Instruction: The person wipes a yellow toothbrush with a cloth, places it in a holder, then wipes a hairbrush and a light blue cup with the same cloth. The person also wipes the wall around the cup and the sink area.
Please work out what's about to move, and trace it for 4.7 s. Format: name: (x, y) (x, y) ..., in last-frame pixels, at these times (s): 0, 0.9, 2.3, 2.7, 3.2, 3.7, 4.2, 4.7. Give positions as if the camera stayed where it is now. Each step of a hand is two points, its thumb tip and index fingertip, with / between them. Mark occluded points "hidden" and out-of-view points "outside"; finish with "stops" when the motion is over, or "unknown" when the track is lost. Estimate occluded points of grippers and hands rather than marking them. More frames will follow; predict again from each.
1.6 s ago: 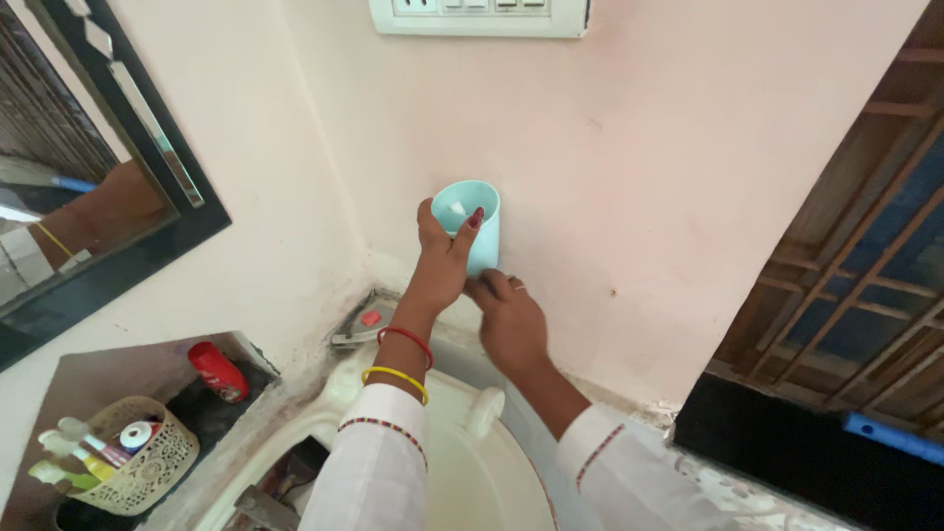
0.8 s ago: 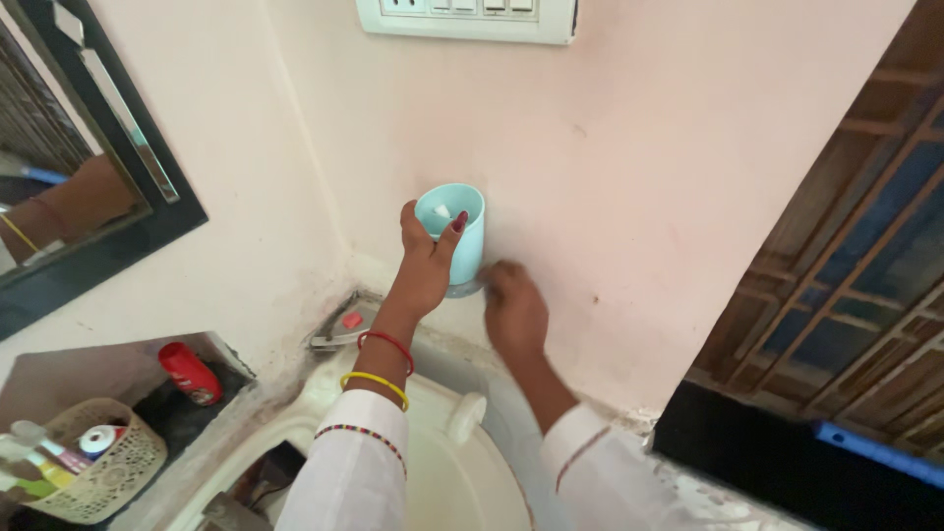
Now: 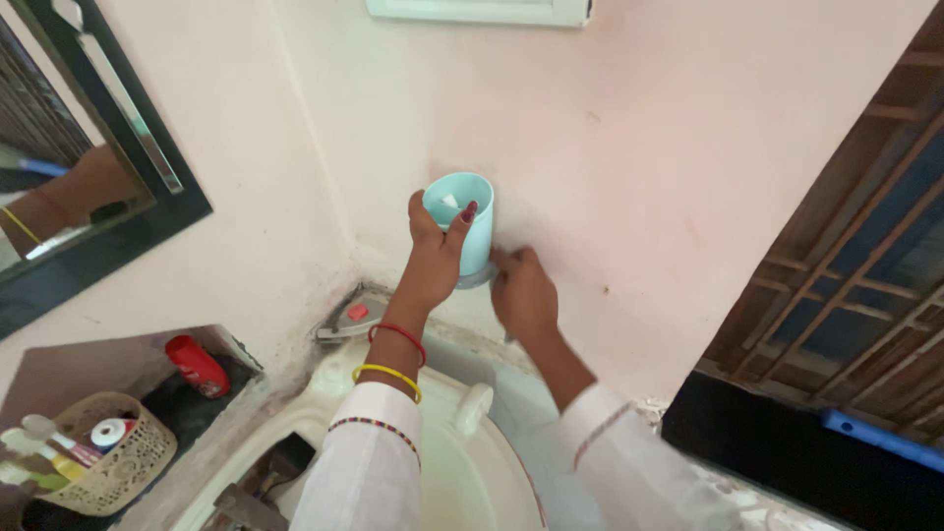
grey cloth: (500, 274) (489, 369) (405, 287) (403, 262) (435, 310) (416, 302) (431, 297) (443, 291)
left hand: (463, 212)/(421, 190) (467, 336)/(472, 313) (419, 229)/(401, 241) (415, 206)/(398, 205) (435, 243)/(432, 222) (422, 245)/(423, 232) (435, 242)/(428, 231) (439, 234)/(417, 239)
right hand: (506, 272)/(489, 252) (488, 329)/(480, 313) (462, 262)/(431, 197) (466, 266)/(440, 209) (465, 267)/(424, 197) (463, 267)/(424, 197) (474, 270)/(420, 201) (474, 267)/(421, 201)

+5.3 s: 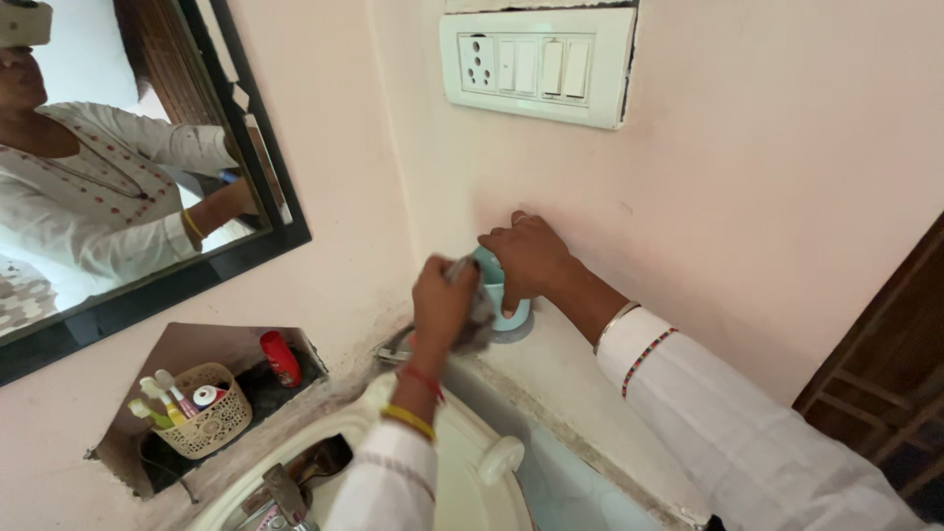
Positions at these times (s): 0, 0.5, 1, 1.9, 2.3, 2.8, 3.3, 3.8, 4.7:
grey cloth: (474, 316) (455, 296) (492, 334) (504, 254) (518, 257) (495, 228) hidden hidden hidden
left hand: (474, 263)/(459, 270) (480, 243)/(468, 243) (483, 275)/(472, 292) (550, 287)/(473, 255) (542, 275)/(469, 252) stops
right hand: (516, 316)/(485, 246) (512, 313)/(489, 251) (516, 308)/(493, 231) (521, 250)/(510, 253) (540, 256)/(544, 256) (506, 229)/(506, 234) (529, 244)/(530, 241) (532, 255)/(533, 255) (498, 247)/(497, 249)

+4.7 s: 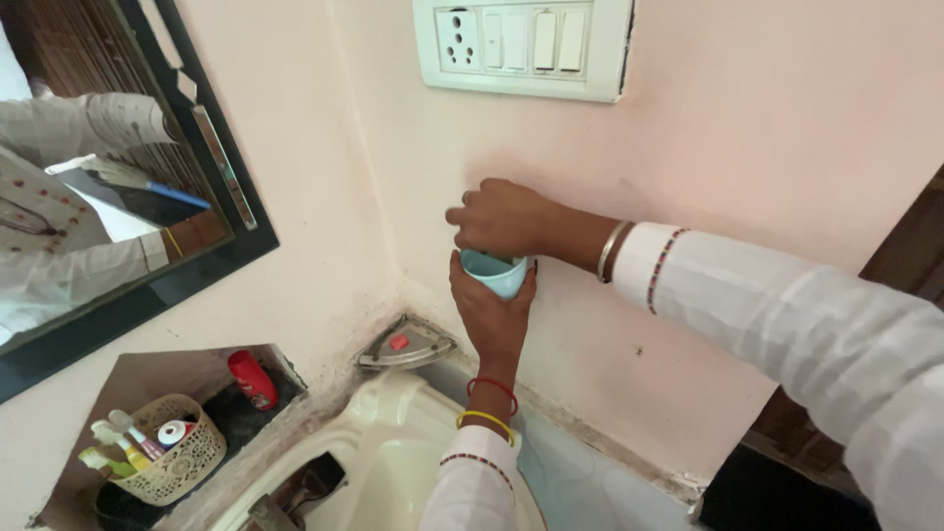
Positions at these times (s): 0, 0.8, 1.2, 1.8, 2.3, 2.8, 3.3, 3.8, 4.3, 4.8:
grey cloth: hidden hidden (537, 304) (541, 280) (473, 257) (471, 269) (479, 259) (481, 256) (483, 256) (491, 232)
left hand: (534, 269)/(453, 252) (530, 273)/(448, 256) (532, 280)/(450, 258) (531, 278)/(463, 249) (534, 270)/(461, 256) (531, 269)/(464, 253) (535, 269)/(461, 254) (534, 269)/(462, 251) (535, 272)/(467, 250) (523, 318)/(461, 288)
right hand: (484, 241)/(482, 242) (504, 236)/(507, 233) (521, 283)/(507, 274) (531, 276)/(506, 270) (465, 239)/(456, 231) (466, 265)/(445, 261) (481, 252)/(478, 256) (482, 251)/(480, 254) (475, 251)/(481, 248) (490, 226)/(476, 212)

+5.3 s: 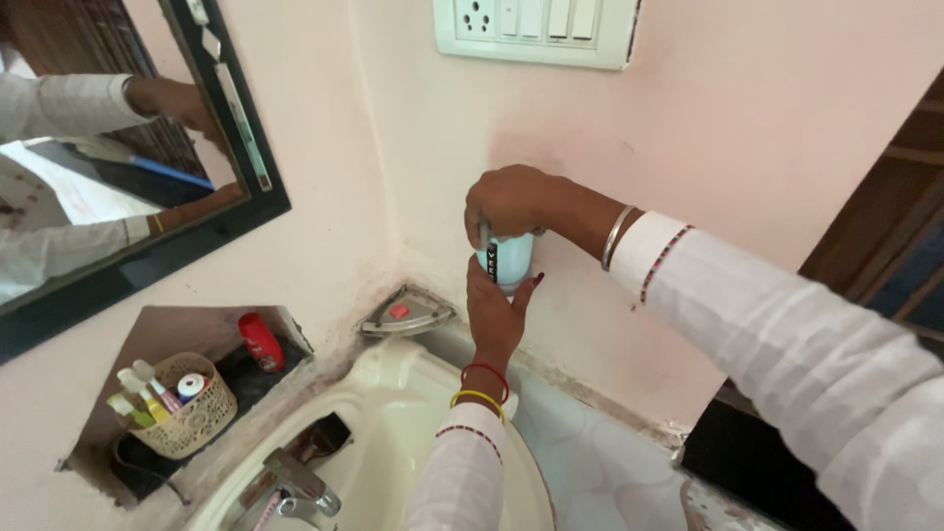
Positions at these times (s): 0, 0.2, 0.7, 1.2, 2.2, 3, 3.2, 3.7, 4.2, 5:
grey cloth: (487, 233) (506, 242) (548, 220) (514, 272) (540, 298) (531, 242) (521, 287) (502, 374) (452, 259) (468, 259)
left hand: (531, 284)/(477, 253) (529, 285)/(472, 256) (524, 290)/(465, 259) (523, 283)/(472, 237) (534, 316)/(465, 252) (527, 317)/(463, 249) (520, 315)/(461, 246) (477, 339)/(481, 320) (450, 239)/(438, 230) (453, 219)/(457, 210)
right hand: (510, 229)/(485, 246) (522, 236)/(513, 252) (552, 208)/(533, 213) (532, 277)/(503, 271) (546, 286)/(529, 272) (537, 226)/(533, 202) (535, 275)/(528, 253) (491, 319)/(482, 308) (472, 205)/(473, 186) (467, 196)/(472, 206)

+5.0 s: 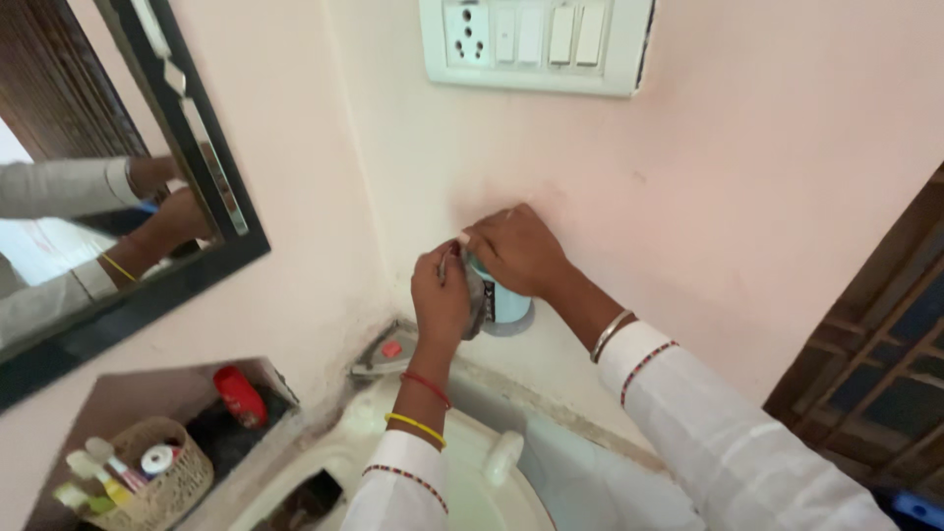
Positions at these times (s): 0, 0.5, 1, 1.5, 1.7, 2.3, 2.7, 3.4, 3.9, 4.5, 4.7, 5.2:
grey cloth: (468, 299) (478, 336) (473, 332) (514, 364) (496, 352) (489, 368) (475, 346) (489, 385) (507, 429) (542, 344) (504, 334) (502, 338)
left hand: (452, 257)/(456, 248) (468, 306)/(470, 295) (467, 286)/(476, 285) (501, 347)/(478, 332) (483, 327)/(470, 306) (473, 326)/(471, 310) (470, 304)/(471, 290) (480, 348)/(481, 338) (474, 388)/(500, 384) (475, 366)/(426, 319) (478, 363)/(445, 307) (479, 366)/(442, 312)
right hand: (467, 237)/(472, 245) (470, 244)/(471, 247) (473, 245)/(476, 247) (472, 244)/(476, 246) (470, 245)/(475, 245) (465, 254)/(475, 252) (464, 251)/(476, 246) (459, 248)/(468, 243) (505, 303)/(508, 294) (542, 352)/(539, 322) (519, 366)/(498, 341) (520, 370)/(505, 344)

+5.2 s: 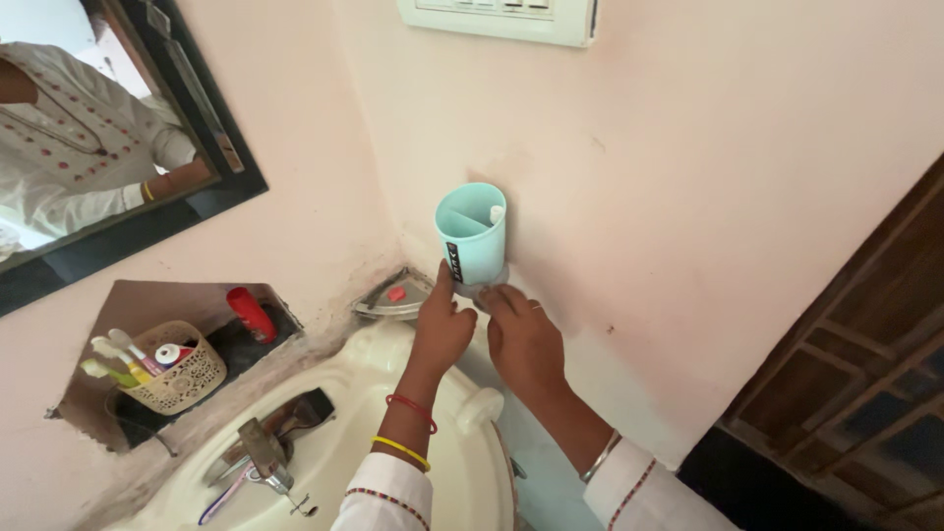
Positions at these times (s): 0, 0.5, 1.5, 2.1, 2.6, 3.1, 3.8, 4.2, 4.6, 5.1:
grey cloth: (487, 288) (499, 291) (520, 290) (527, 273) (530, 290) (529, 292) (516, 278) (508, 248) (490, 247) (479, 246)
left hand: (468, 311)/(443, 256) (499, 269)/(470, 247) (499, 285)/(478, 258) (496, 286)/(474, 257) (499, 288)/(473, 258) (498, 292)/(476, 261) (494, 298)/(475, 252) (498, 307)/(472, 251) (493, 312)/(468, 250) (479, 310)/(469, 251)
right hand: (500, 320)/(489, 294) (499, 302)/(506, 280) (526, 270)/(526, 259) (534, 240)/(530, 223) (534, 259)/(529, 240) (527, 261)/(531, 239) (507, 257)/(524, 238) (502, 259)/(510, 236) (499, 270)/(479, 245) (487, 278)/(471, 253)

